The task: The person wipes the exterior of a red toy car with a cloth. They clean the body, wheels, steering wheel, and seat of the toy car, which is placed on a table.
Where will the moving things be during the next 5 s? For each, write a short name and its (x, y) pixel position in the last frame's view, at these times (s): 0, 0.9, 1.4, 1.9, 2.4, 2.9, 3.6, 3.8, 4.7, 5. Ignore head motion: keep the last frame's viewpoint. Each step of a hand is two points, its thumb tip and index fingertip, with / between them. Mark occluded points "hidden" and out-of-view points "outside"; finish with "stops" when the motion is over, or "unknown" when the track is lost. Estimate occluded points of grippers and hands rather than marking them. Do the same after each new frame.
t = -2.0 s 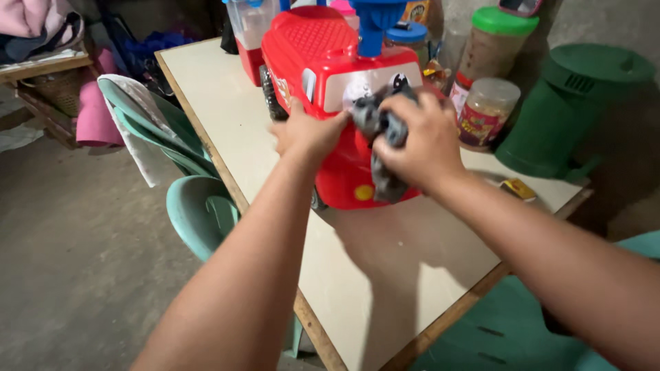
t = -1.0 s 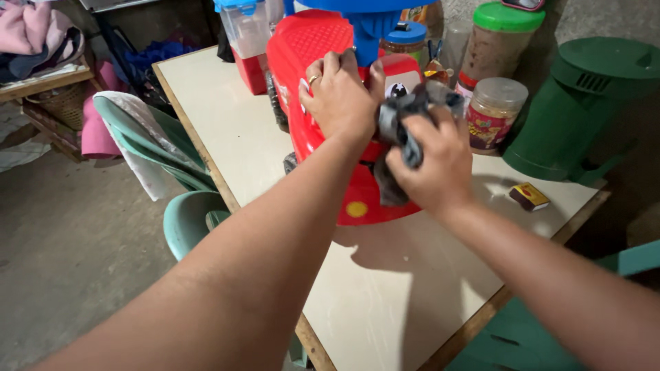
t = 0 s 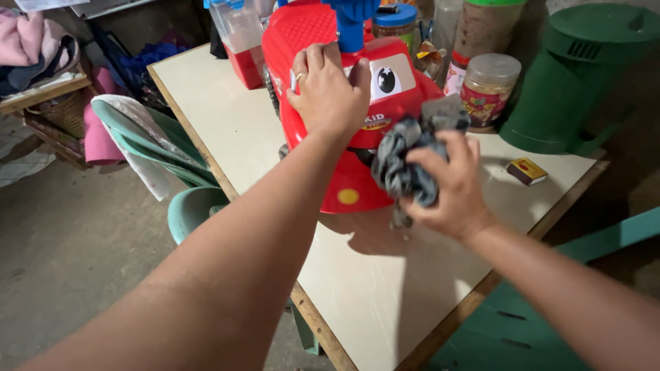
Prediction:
red ride-on toy car: (349, 103) (350, 98) (355, 89) (346, 80) (345, 79) (356, 84) (350, 76) (351, 83) (354, 83) (347, 92)
grey patterned cloth: (412, 160) (428, 121) outside outside outside outside outside outside outside outside
left hand: (363, 63)/(337, 52) (314, 35)/(317, 34) outside outside outside outside outside outside outside outside
right hand: (407, 193)/(413, 155) (439, 110)/(446, 81) outside outside outside outside outside outside outside outside

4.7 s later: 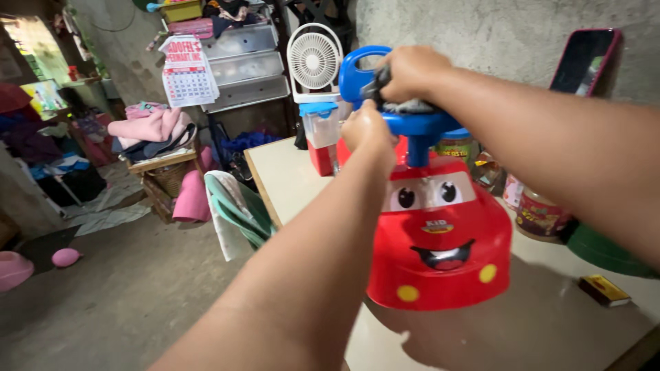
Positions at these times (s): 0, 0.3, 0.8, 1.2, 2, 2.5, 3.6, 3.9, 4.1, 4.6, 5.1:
red ride-on toy car: (418, 194) (411, 200) (415, 205) (410, 202) (403, 197) (383, 203) (350, 200) (352, 199) (353, 190) (354, 188) (342, 189)
grey patterned cloth: (397, 95) (419, 89) (448, 180) (432, 187) (416, 257) (430, 210) (369, 160) (366, 159) (371, 158) (363, 168) (341, 165)
left hand: (370, 102)/(376, 110) (367, 105)/(367, 109) (375, 104)/(374, 107) (391, 109)/(345, 111) (425, 137)/(369, 126) (382, 151)/(359, 131) (316, 150)/(314, 140) (301, 141)/(300, 135) (298, 133)/(298, 133) (315, 121)/(314, 120) (326, 119)/(318, 114)
right hand: (389, 93)/(381, 74) (424, 86)/(424, 68) (453, 161)/(467, 144) (433, 177)/(451, 153) (406, 253)/(388, 215) (439, 197)/(431, 174) (352, 149)/(360, 143) (357, 150)/(363, 145) (362, 149)/(371, 142) (357, 150)/(375, 142) (335, 155)/(353, 145)

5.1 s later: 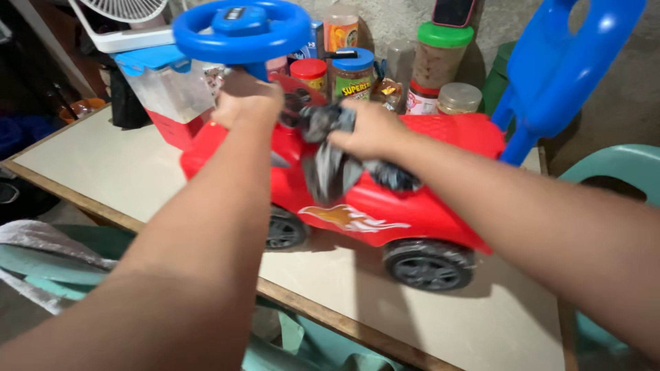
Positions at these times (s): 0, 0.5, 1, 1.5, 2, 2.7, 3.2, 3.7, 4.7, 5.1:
red ride-on toy car: (351, 180) (368, 185) (366, 179) (362, 174) (364, 172) (351, 170) (350, 170) (405, 161) (372, 171) (372, 168)
grey patterned cloth: (340, 149) (347, 148) (430, 140) (405, 138) (417, 154) (428, 135) (444, 104) (497, 25) (525, 97) (506, 114)
left hand: (273, 84)/(245, 78) (289, 89)/(247, 69) (287, 98)/(247, 83) (315, 135)/(291, 105) (386, 127)/(376, 110) (394, 113)/(383, 100) (436, 92)/(407, 102) outside outside (542, 10)/(522, 27)
right hand: (332, 140)/(340, 115) (341, 135)/(340, 113) (419, 129)/(424, 106) (388, 133)/(392, 112) (403, 165)/(403, 143) (409, 127)/(414, 108) outside outside outside/(577, 10) outside/(574, 0)

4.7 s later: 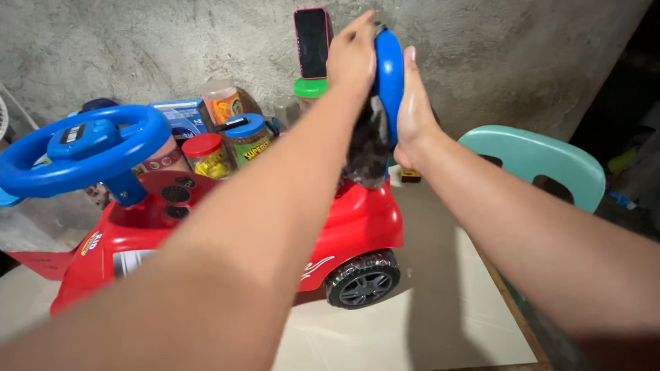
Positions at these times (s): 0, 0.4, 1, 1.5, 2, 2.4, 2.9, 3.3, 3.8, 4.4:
red ride-on toy car: (258, 237) (253, 236) (247, 229) (250, 225) (252, 226) (256, 227) (253, 225) (253, 227) (254, 230) (260, 230)
grey patterned cloth: (369, 129) (361, 146) (366, 154) (365, 153) (370, 120) (362, 122) (363, 134) (354, 162) (348, 183) (313, 182)
left hand: (370, 26)/(366, 15) (350, 64)/(345, 77) (345, 64)/(353, 72) (361, 87)/(349, 88) (385, 50)/(361, 33) (369, 39)/(379, 49) (386, 87)/(375, 64) (363, 103)/(360, 96) (375, 185)/(359, 168) (343, 163)/(319, 158)
right hand: (415, 51)/(370, 61) (413, 46)/(363, 56) (401, 58)/(362, 64) (406, 66)/(369, 67) (406, 70)/(368, 76) (408, 71)/(368, 74) (413, 71)/(371, 74) (411, 74)/(372, 86) (420, 85)/(379, 86) (424, 101)/(387, 114)

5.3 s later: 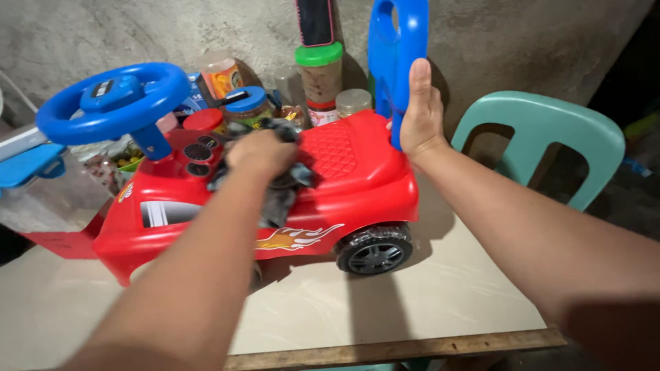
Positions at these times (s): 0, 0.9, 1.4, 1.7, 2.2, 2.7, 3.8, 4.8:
red ride-on toy car: (273, 196) (267, 196) (266, 199) (279, 187) (273, 199) (269, 200) (264, 205) (260, 212)
grey patterned cloth: (268, 170) (298, 166) (228, 159) (300, 148) (269, 162) (250, 167) (292, 122) (328, 147)
left hand: (292, 147)/(272, 146) (375, 138)/(358, 134) (309, 126)/(295, 126) (375, 130)/(368, 98) (325, 145)/(317, 127) (305, 149)/(303, 139) (272, 75)/(272, 69) (265, 155)/(249, 147)
right hand: (428, 63)/(388, 92) (432, 66)/(397, 75) (414, 67)/(382, 81) (417, 81)/(406, 74) (340, 130)/(331, 103) (345, 109)/(337, 99) (297, 140)/(269, 43) (322, 157)/(319, 124)

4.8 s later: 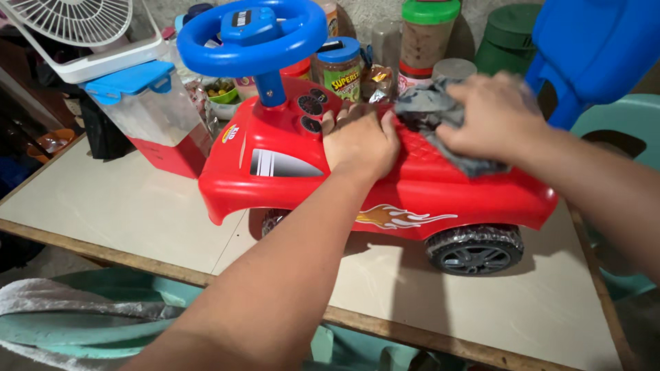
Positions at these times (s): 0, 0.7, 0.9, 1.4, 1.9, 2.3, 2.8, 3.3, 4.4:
grey patterned cloth: (454, 124) (445, 134) (432, 105) (449, 141) (454, 125) (448, 115) (355, 134) (313, 119) (360, 100)
left hand: (391, 116)/(371, 104) (385, 126)/(373, 114) (387, 126)/(377, 110) (390, 127)/(378, 117) (401, 134)/(389, 109) (358, 159)/(340, 129) (302, 114)/(258, 94) (278, 95)/(279, 90) (307, 78)/(292, 80)
right hand: (444, 134)/(450, 96) (428, 151)/(425, 119) (411, 105)/(414, 87) (435, 160)/(438, 125) (429, 138)/(439, 109) (437, 127)/(460, 84) (364, 150)/(363, 111) (305, 121)/(306, 96) (335, 62)/(353, 53)

